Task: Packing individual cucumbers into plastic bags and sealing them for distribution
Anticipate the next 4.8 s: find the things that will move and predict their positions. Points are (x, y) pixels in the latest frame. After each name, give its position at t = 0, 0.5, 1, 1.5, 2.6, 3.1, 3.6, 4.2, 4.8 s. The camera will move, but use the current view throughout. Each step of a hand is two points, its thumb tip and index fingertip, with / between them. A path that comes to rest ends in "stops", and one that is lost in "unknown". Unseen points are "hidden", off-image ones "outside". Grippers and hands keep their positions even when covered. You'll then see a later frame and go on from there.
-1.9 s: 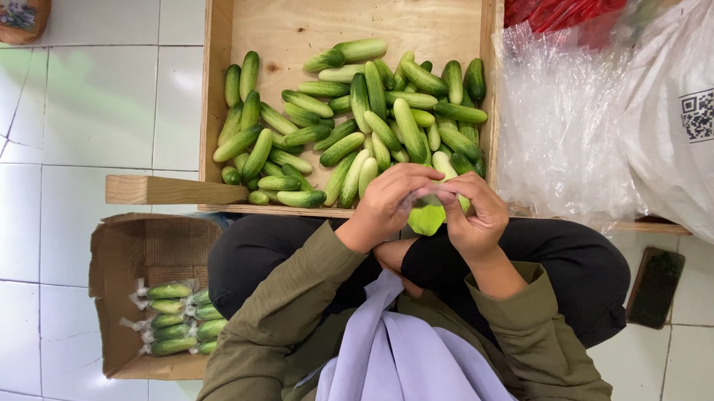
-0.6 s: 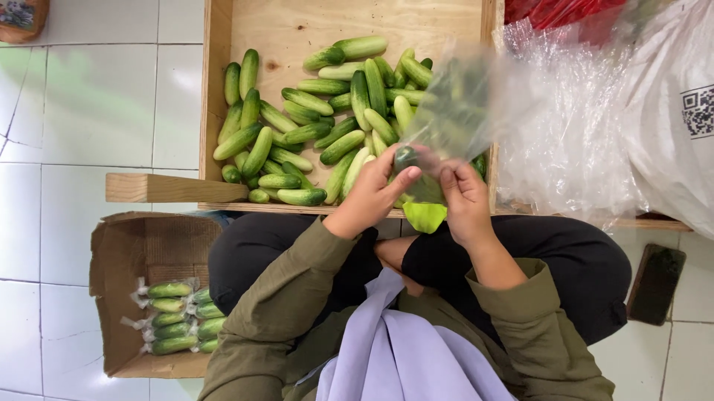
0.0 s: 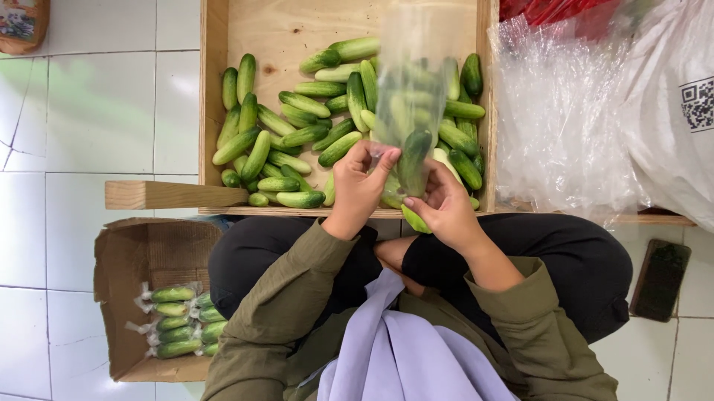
cucumber in a clear plastic bag: (414, 154) (415, 150) (437, 153) (438, 152) (438, 152) (457, 145) (473, 149) (434, 158) (430, 155)
left hand: (396, 151)/(392, 151) (403, 156)/(397, 143) (419, 170)/(417, 159) (416, 170)/(414, 164) (413, 171)/(419, 159) (417, 178)/(414, 159) (415, 192)/(415, 161) (414, 177)/(414, 155) (410, 167)/(401, 168)
right hand: (403, 201)/(415, 162) (407, 193)/(421, 156) (420, 189)/(428, 165) (412, 191)/(420, 158) (418, 181)/(437, 155) (438, 171)/(457, 152) (458, 171)/(473, 151) (423, 197)/(428, 172) (416, 187)/(426, 160)

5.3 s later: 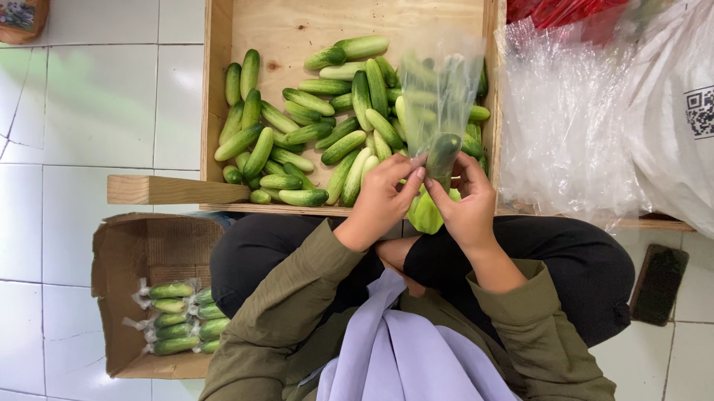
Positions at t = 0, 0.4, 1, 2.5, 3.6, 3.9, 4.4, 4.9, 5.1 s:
cucumber in a clear plastic bag: (441, 156) (439, 167) (417, 157) (465, 179) (435, 176) (440, 190) (441, 208) (413, 198) (410, 206)
left hand: (421, 166)/(426, 162) (444, 189)/(433, 174) (419, 170)/(419, 161) (445, 205)/(450, 173) (444, 198)/(426, 161) (449, 216)/(437, 173) (431, 200)/(459, 194) (441, 194)/(427, 200) (441, 211)/(431, 212)
right hand: (426, 178)/(444, 155) (416, 183)/(453, 163) (417, 186)/(430, 159) (448, 167)/(461, 165) (467, 176)/(461, 163) (460, 182)/(464, 168) (457, 190)/(452, 172) (465, 163)/(469, 140) (461, 166)/(463, 145)

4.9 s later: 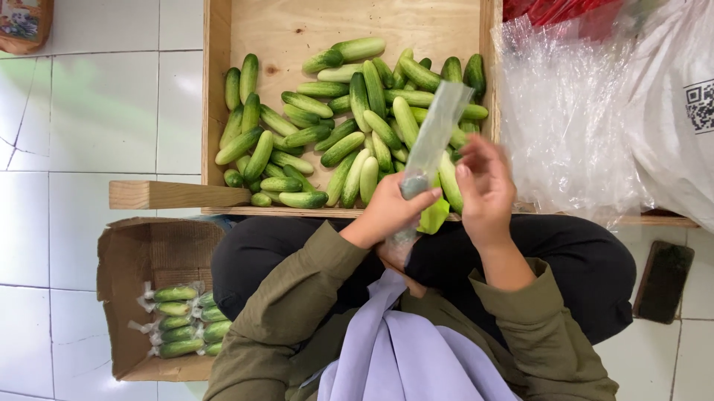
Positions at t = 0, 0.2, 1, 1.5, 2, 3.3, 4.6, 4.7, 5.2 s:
cucumber in a clear plastic bag: (411, 198) (408, 206) (410, 196) (408, 182) (466, 249) (415, 178) (419, 185) (420, 185) (411, 204)
left hand: (438, 194)/(425, 201) (439, 211)/(429, 212) (409, 195)/(419, 190) (411, 182)/(418, 171) (438, 204)/(436, 195) (413, 158)/(410, 160) (421, 177)/(417, 171) (421, 179)/(419, 173) (414, 167)/(419, 162)
right hand: (461, 162)/(465, 140) (457, 166)/(458, 144) (432, 195)/(442, 196) (442, 180)/(442, 177) (441, 176)/(439, 168) (422, 171)/(420, 168) (428, 168)/(422, 154) (427, 171)/(420, 157) (424, 172)/(424, 175)

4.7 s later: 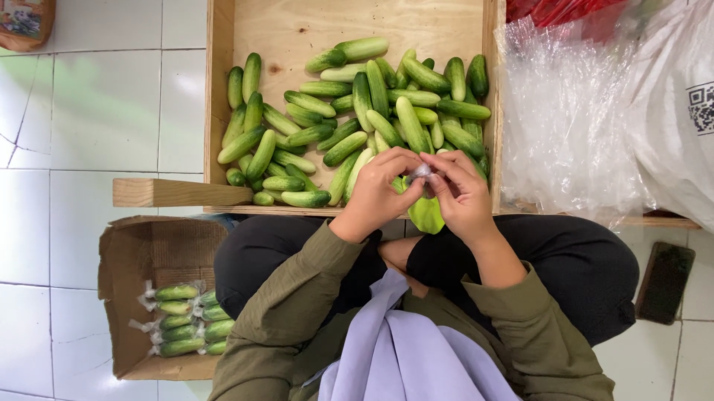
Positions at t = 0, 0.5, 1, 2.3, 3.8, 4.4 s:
cucumber in a clear plastic bag: (424, 184) (415, 202) (424, 221) (407, 220) (436, 194) (424, 214)
left hand: (425, 178)/(423, 171) (419, 166)/(423, 160) (423, 174)/(427, 167) (427, 177)/(419, 170) (442, 189)/(438, 187) (445, 210)/(450, 191)
right hand: (432, 169)/(424, 156) (428, 171)/(428, 174) (424, 179)/(430, 179) (434, 177)/(436, 172) (466, 159)/(468, 170) (446, 176)/(451, 181)

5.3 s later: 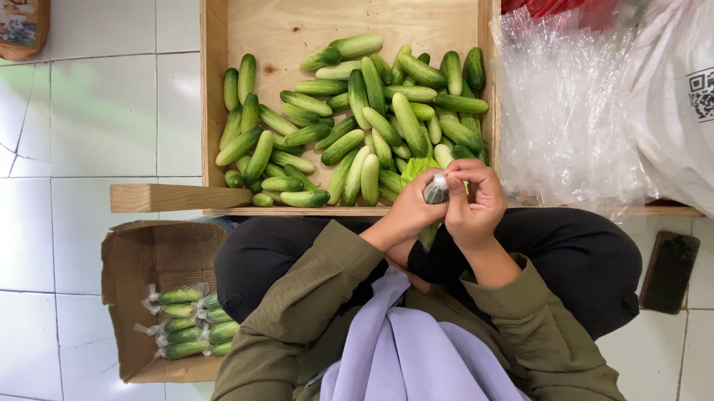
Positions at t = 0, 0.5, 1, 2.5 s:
cucumber in a clear plastic bag: (432, 207) (442, 188) (423, 197) (431, 199)
left hand: (460, 203)/(453, 175) (451, 206)/(443, 208) (437, 201)/(435, 174) (443, 202)/(437, 190)
right hand: (449, 174)/(454, 177) (476, 159)/(480, 168) (438, 180)/(443, 185) (449, 180)/(452, 182)

